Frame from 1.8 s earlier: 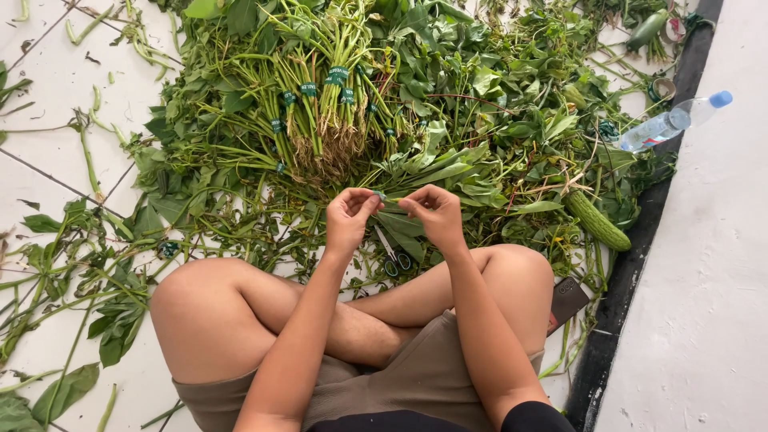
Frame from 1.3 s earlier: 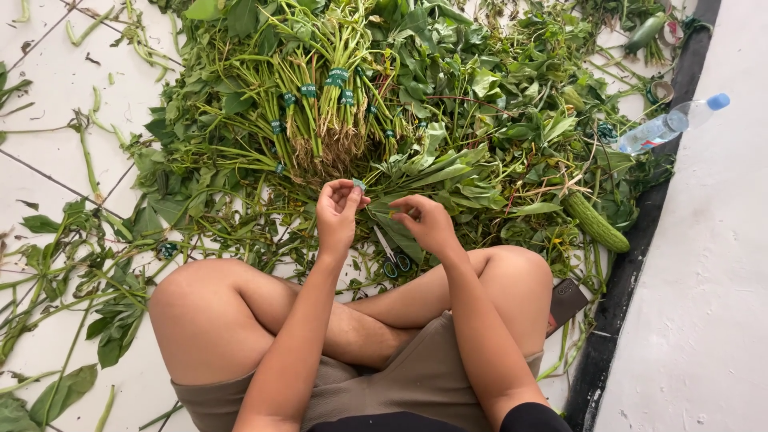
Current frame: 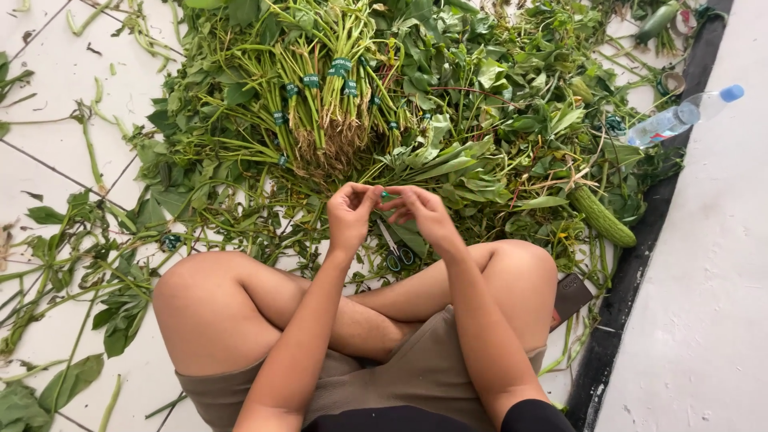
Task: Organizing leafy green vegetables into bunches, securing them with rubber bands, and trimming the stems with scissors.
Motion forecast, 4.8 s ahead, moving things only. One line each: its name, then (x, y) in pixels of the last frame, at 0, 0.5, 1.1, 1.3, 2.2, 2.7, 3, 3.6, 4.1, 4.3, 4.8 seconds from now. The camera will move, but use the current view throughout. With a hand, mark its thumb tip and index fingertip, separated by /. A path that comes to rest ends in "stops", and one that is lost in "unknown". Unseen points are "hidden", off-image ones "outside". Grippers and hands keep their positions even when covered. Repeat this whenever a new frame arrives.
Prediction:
bunch of broad green leaves: (439, 172) (439, 172) (439, 172) (439, 172) (437, 178) (429, 181) (431, 162) (440, 152) (568, 35) (587, 34) (525, 114)
small green tape scrap: (384, 196) (394, 200) hidden hidden (427, 193) hidden hidden hidden hidden hidden hidden
left hand: (380, 188)/(375, 194) (394, 211)/(396, 203) (373, 202)/(359, 185) (373, 203)/(357, 182) (375, 227)/(360, 213) (377, 216)/(373, 209) (376, 202)/(376, 204) (416, 220)/(405, 185) (421, 229)/(414, 202) (418, 228)/(411, 202) (406, 215)/(401, 208)
right hand: (407, 189)/(388, 189) (400, 198)/(397, 189) (409, 187)/(404, 196) (402, 192)/(403, 196) (429, 185)/(433, 175) (502, 170)/(496, 145) (437, 179)/(427, 189) (419, 189)/(421, 180) (518, 89)/(527, 69) (520, 107)/(538, 98) (395, 162)/(393, 154)

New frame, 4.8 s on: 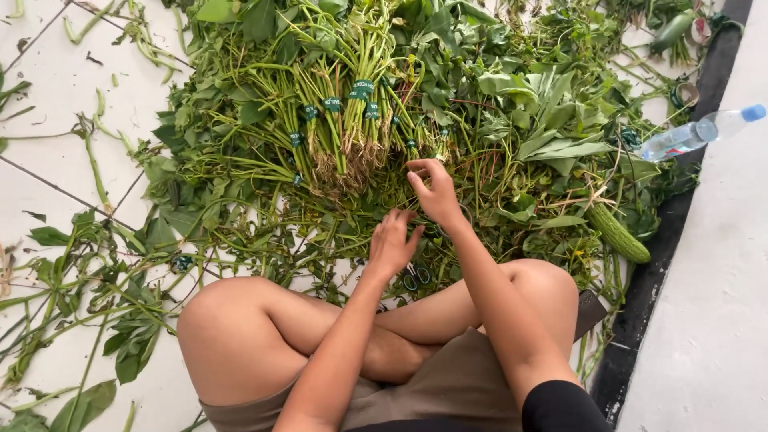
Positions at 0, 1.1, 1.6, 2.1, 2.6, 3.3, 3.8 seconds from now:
bunch of water spinach: (362, 84) (417, 23) (437, 171) (416, 178) (412, 177) (394, 165) (382, 166)
dark-handled scissors: (413, 271) (413, 271) (413, 271) (413, 271) (406, 272) (402, 262) (421, 254)
green printed tape strip: (361, 90) (435, 23) (434, 201) (410, 196) (407, 191) (390, 195) (380, 185)
left hand: (420, 226)/(413, 218) (423, 224)/(418, 217) (400, 198)/(414, 192) (406, 223)/(409, 209) (401, 214)/(407, 200) (388, 204)/(386, 181) (363, 195)/(393, 188)
right hand: (409, 173)/(406, 165) (433, 27)/(432, 26) (424, 203)/(435, 203) (423, 202)/(425, 198) (407, 271)/(428, 263) (403, 266)/(417, 270) (428, 267)/(443, 262)

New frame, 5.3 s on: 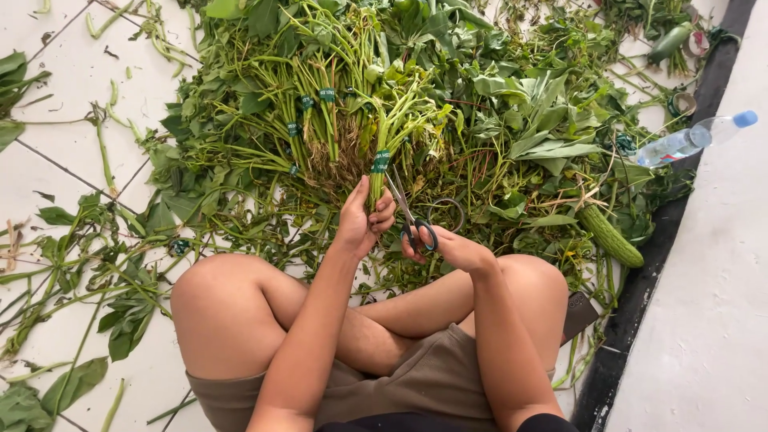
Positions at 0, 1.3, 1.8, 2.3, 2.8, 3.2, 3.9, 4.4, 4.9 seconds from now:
bunch of water spinach: (384, 146) (384, 146) (384, 145) (385, 144) (380, 146) (374, 147) (401, 156) (418, 165) (423, 170)
dark-handled scissors: (410, 221) (404, 220) (401, 219) (395, 216) (393, 216) (426, 199) (412, 244) stops
green printed tape strip: (380, 162) (382, 162) (380, 160) (381, 160) (377, 161) (371, 164) (395, 175) (411, 188) (413, 192)
left hand: (362, 177)/(383, 178) (365, 179)/(384, 172) (363, 178)/(382, 173) (365, 177)/(380, 174) (361, 178)/(378, 178) (355, 178)/(373, 177) (377, 181)/(402, 195) (397, 192)/(410, 206) (403, 202)/(397, 200)
right hand: (420, 224)/(411, 256) (412, 224)/(400, 253) (409, 222)/(394, 252) (402, 221)/(390, 248) (400, 222)/(393, 248) (427, 208)/(418, 233) (410, 208)/(408, 210) (417, 196)/(419, 199) (417, 195)/(425, 209)

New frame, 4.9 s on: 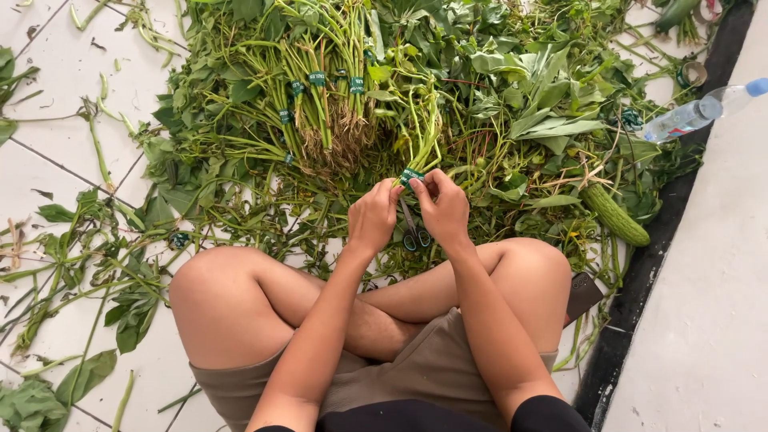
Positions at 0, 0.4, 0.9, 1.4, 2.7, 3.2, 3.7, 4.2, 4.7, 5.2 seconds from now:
bunch of water spinach: (421, 154) (433, 157) (402, 163) (391, 156) (412, 150) stops
green printed tape strip: (410, 176) (418, 184) (444, 173) (436, 167) (403, 192) (400, 193) (392, 191) hidden hidden hidden
left hand: (401, 187)/(395, 186) (410, 201)/(406, 178) (379, 182)/(391, 182) (370, 175)/(388, 185) (402, 198)/(398, 197) (400, 199)/(397, 195) (395, 198)/(394, 190) (400, 204)/(392, 196) (402, 202)/(399, 196) (399, 195)/(391, 200)
right hand: (414, 180)/(423, 193) (426, 172)/(426, 187) (475, 156)/(454, 174) (455, 165)/(444, 171) (408, 190)/(415, 203) (406, 187)/(420, 171) (399, 195)/(399, 185) (397, 202)/(398, 199) (400, 202)/(406, 194) (403, 192)/(399, 203)

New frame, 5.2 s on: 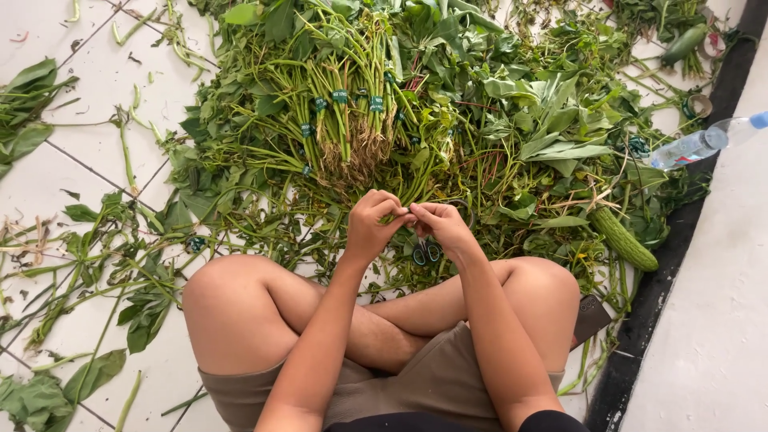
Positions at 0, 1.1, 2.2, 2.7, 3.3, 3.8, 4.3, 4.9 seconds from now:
left hand: (410, 208)/(402, 213) (409, 206)/(408, 206) (419, 230)/(422, 203) (420, 206)/(424, 196) (418, 200)/(419, 198) (419, 194)/(421, 191) (424, 195)/(425, 190) (407, 184)/(405, 182)
right hand: (413, 206)/(409, 216) (413, 204)/(408, 202) (421, 207)/(424, 199) (436, 195)/(441, 196) (489, 180)/(504, 153) (475, 181)/(480, 166) (431, 188)/(427, 175) (444, 179)/(433, 205)

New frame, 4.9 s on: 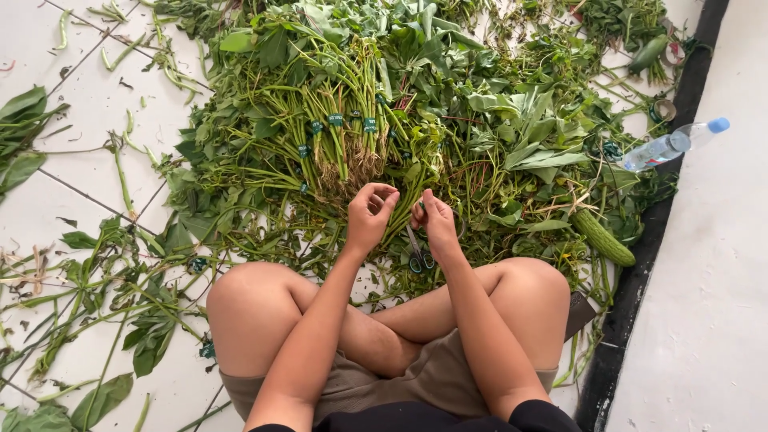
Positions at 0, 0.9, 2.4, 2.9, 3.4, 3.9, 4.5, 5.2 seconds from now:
dark-handled scissors: (418, 252) (418, 252) (418, 252) (418, 252) (418, 252) (413, 251) (440, 239) (397, 228)
bunch of water spinach: (370, 121) (370, 121) (380, 60) (438, 128) (409, 177) (400, 172) (390, 162) (374, 151)
left hand: (397, 195)/(395, 194) (394, 193)/(392, 192) (392, 197)/(391, 198) (378, 186)/(387, 187) (397, 209)/(393, 203) (388, 197)/(396, 204) (375, 187)/(386, 190) (354, 179)/(357, 189)
right hand: (430, 189)/(421, 214) (406, 201)/(401, 207) (417, 77)/(405, 84) (414, 162)/(414, 164) (419, 197)/(409, 204) (416, 264)/(429, 262) (443, 245)/(458, 250) (408, 237)/(393, 252)

